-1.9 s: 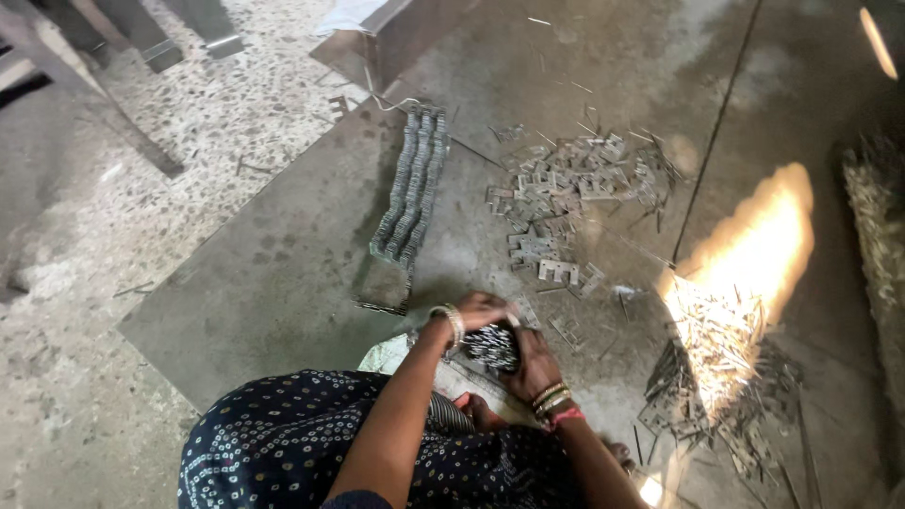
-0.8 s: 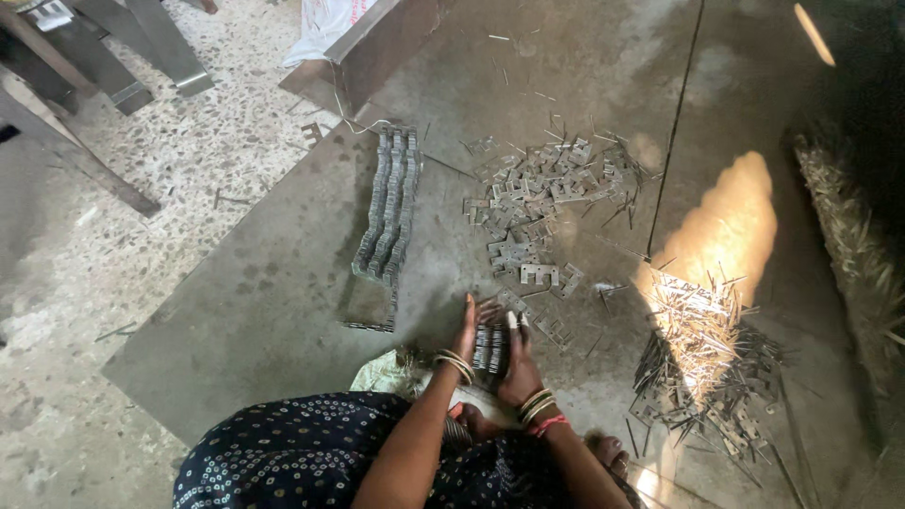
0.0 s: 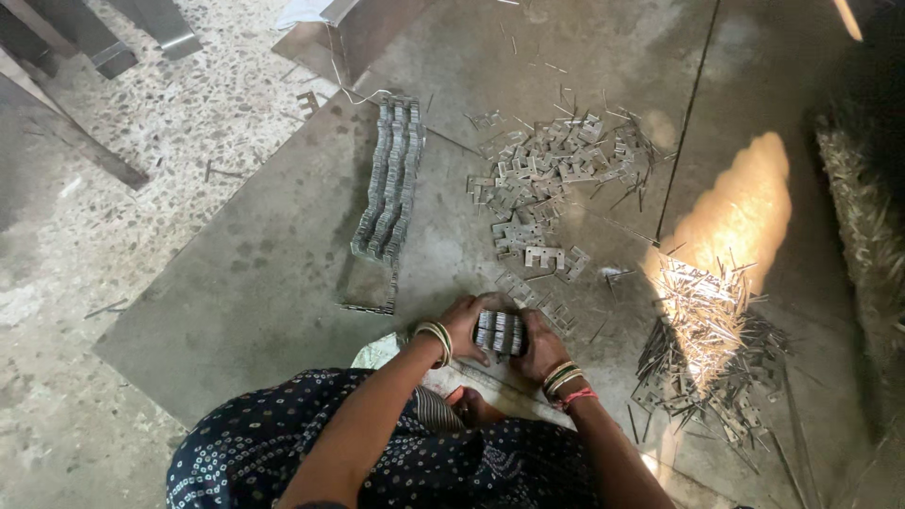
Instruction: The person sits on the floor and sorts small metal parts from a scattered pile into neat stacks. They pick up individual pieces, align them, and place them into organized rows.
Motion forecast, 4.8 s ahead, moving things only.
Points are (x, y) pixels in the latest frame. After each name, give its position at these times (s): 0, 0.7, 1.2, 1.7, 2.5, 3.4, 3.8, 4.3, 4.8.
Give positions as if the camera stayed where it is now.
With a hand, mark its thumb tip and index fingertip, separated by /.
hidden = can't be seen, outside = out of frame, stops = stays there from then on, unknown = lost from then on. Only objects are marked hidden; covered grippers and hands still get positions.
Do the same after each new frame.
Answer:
squared stack of E-shaped metal plates: (501, 332) (476, 309) (394, 279) (396, 272) (404, 269) hidden hidden hidden hidden
long row of stacked metal plates: (390, 178) (390, 178) (390, 178) (390, 178) (402, 181) (412, 191) (413, 186) (418, 186) (404, 195)
left hand: (486, 362)/(493, 294) (451, 325)/(467, 278) (369, 300)/(368, 249) (383, 299)/(359, 241) (400, 296)/(371, 235) (389, 186)/(391, 203) (405, 183)/(388, 179) (431, 284)/(421, 277) (423, 322)/(414, 307)
right hand: (514, 354)/(521, 310) (484, 325)/(494, 290) (409, 303)/(419, 264) (427, 298)/(431, 264) (413, 298)/(419, 249) (407, 213)/(451, 184) (408, 218)/(440, 171) (423, 262)/(414, 227) (418, 291)/(399, 262)

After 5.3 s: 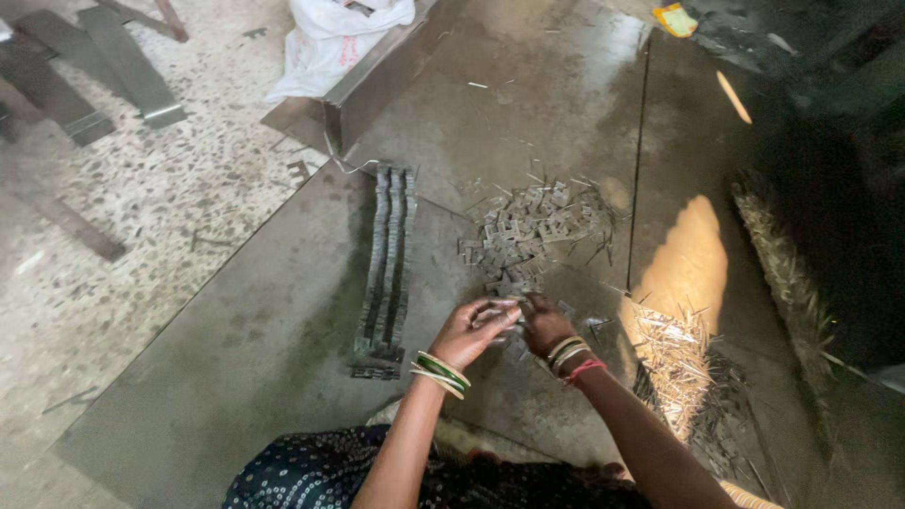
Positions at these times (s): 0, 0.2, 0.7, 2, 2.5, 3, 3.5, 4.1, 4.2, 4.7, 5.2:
handful of E-shaped metal plates: hidden hidden hidden (454, 341) (456, 342) (471, 357) (465, 349) (454, 342) (458, 344) (466, 348) (475, 354)
left hand: (516, 314)/(511, 305) (488, 293)/(497, 300) (459, 323)/(462, 333) (459, 333)/(456, 321) (460, 331)/(456, 323) (480, 337)/(476, 332) (474, 319)/(471, 321) (463, 328)/(456, 327) (460, 317)/(456, 322) (472, 337)/(467, 323) (480, 326)/(476, 325)
right hand: (522, 322)/(515, 297) (577, 318)/(580, 295) (532, 323)/(526, 314) (559, 332)/(557, 320) (511, 330)/(505, 313) (532, 358)/(533, 347) (520, 361)/(521, 341) (505, 360)/(503, 349) (501, 362)/(502, 344) (530, 362)/(512, 348) (535, 357)/(523, 337)

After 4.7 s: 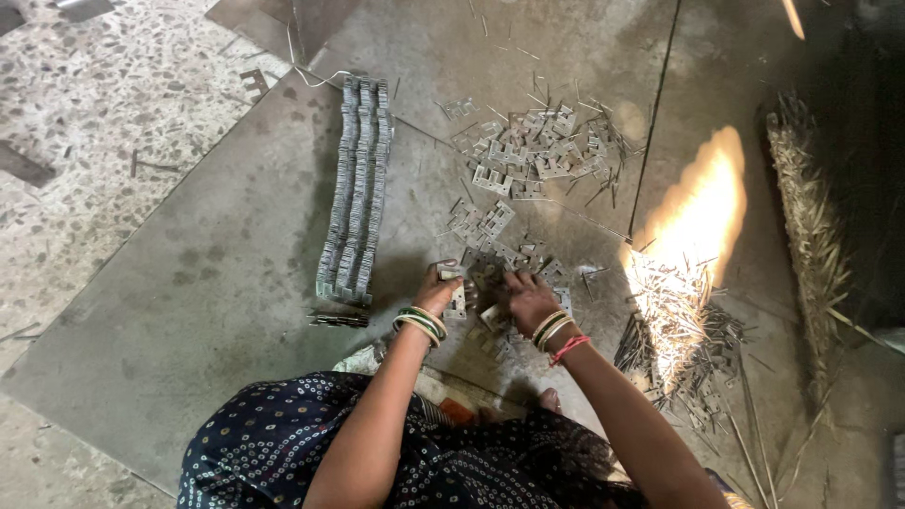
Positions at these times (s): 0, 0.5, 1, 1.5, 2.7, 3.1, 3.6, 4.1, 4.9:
left hand: (459, 278)/(455, 263) (468, 268)/(465, 266) (463, 271)/(444, 264) (455, 262)/(455, 266) (440, 258)/(444, 257) (435, 251)/(459, 265) (423, 254)/(445, 258) (425, 256)/(457, 272) (438, 254)/(467, 261)
right hand: (518, 307)/(500, 292) (523, 303)/(513, 281) (528, 307)/(529, 309) (495, 286)/(491, 271) (494, 268)/(490, 254) (519, 274)/(497, 265) (511, 278)/(504, 252) (502, 278)/(501, 271) (553, 285)/(554, 267)

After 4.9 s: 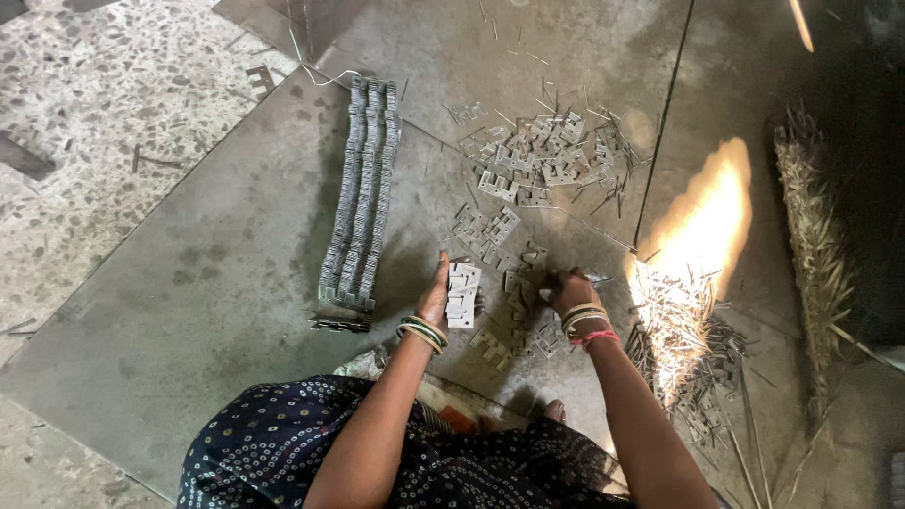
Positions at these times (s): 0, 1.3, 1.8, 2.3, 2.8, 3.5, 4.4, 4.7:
left hand: (440, 258)/(469, 266) (457, 266)/(467, 275) (446, 263)/(478, 272) (450, 260)/(474, 272) (464, 265)/(478, 271) (466, 280)/(477, 275) (476, 281)/(461, 250) (466, 265)/(465, 257)
right hand: (555, 291)/(555, 273) (545, 298)/(542, 274) (544, 301)/(546, 283) (524, 323)/(552, 296) (530, 313)/(531, 289) (542, 319)/(540, 299) (572, 304)/(575, 292) (540, 275)/(542, 263)

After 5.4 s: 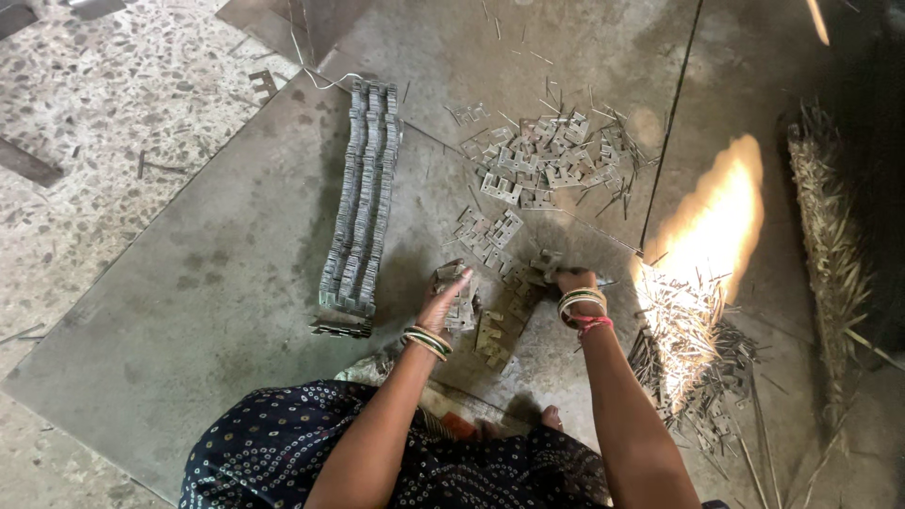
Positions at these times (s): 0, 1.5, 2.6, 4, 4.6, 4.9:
left hand: (466, 276)/(462, 269) (450, 264)/(456, 263) (426, 256)/(468, 265) (464, 264)/(464, 263) (466, 265)/(466, 266) (471, 269)/(470, 269)
right hand: (552, 270)/(556, 269) (547, 275)/(551, 262) (561, 329)/(557, 292) (538, 307)/(551, 281) (533, 311)/(553, 290) (534, 302)/(534, 286)

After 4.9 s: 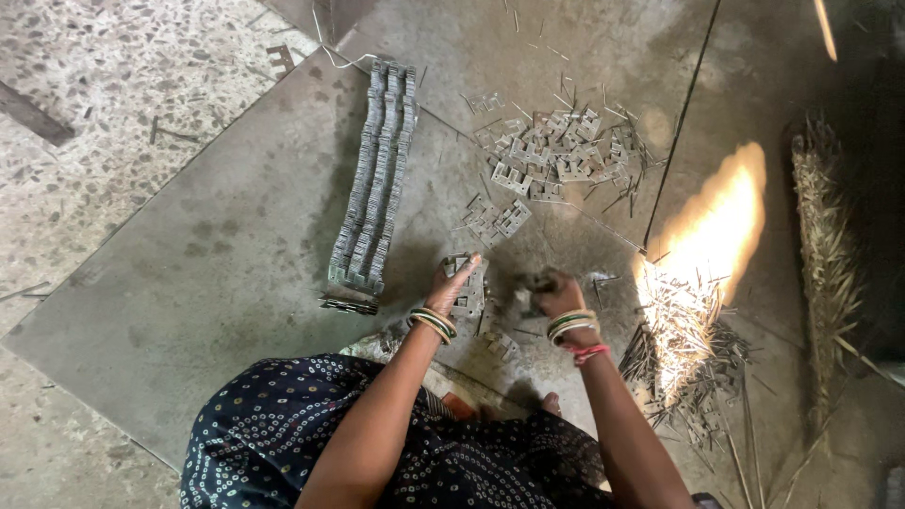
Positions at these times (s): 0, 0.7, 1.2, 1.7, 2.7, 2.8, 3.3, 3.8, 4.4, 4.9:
handful of E-shaped metal plates: (467, 287) (471, 286) (480, 289) (469, 283) (476, 288) (480, 292) (497, 309) (473, 305) stops
left hand: (474, 259)/(473, 259) (471, 250)/(480, 259) (473, 249)/(484, 259) (439, 236)/(475, 254) (478, 253)/(483, 260) (489, 263)/(486, 271) (521, 305)/(501, 298) (456, 252)/(467, 248) (455, 249)/(476, 248) (445, 247)/(470, 248)
right hand: (533, 296)/(534, 280) (524, 319)/(511, 301) (540, 300)/(531, 288) (498, 350)/(514, 320) (488, 301)/(508, 271) (491, 310)/(510, 270) (491, 337)/(507, 297) (470, 319)/(498, 278) (475, 316)/(504, 267) (478, 320)/(506, 274)

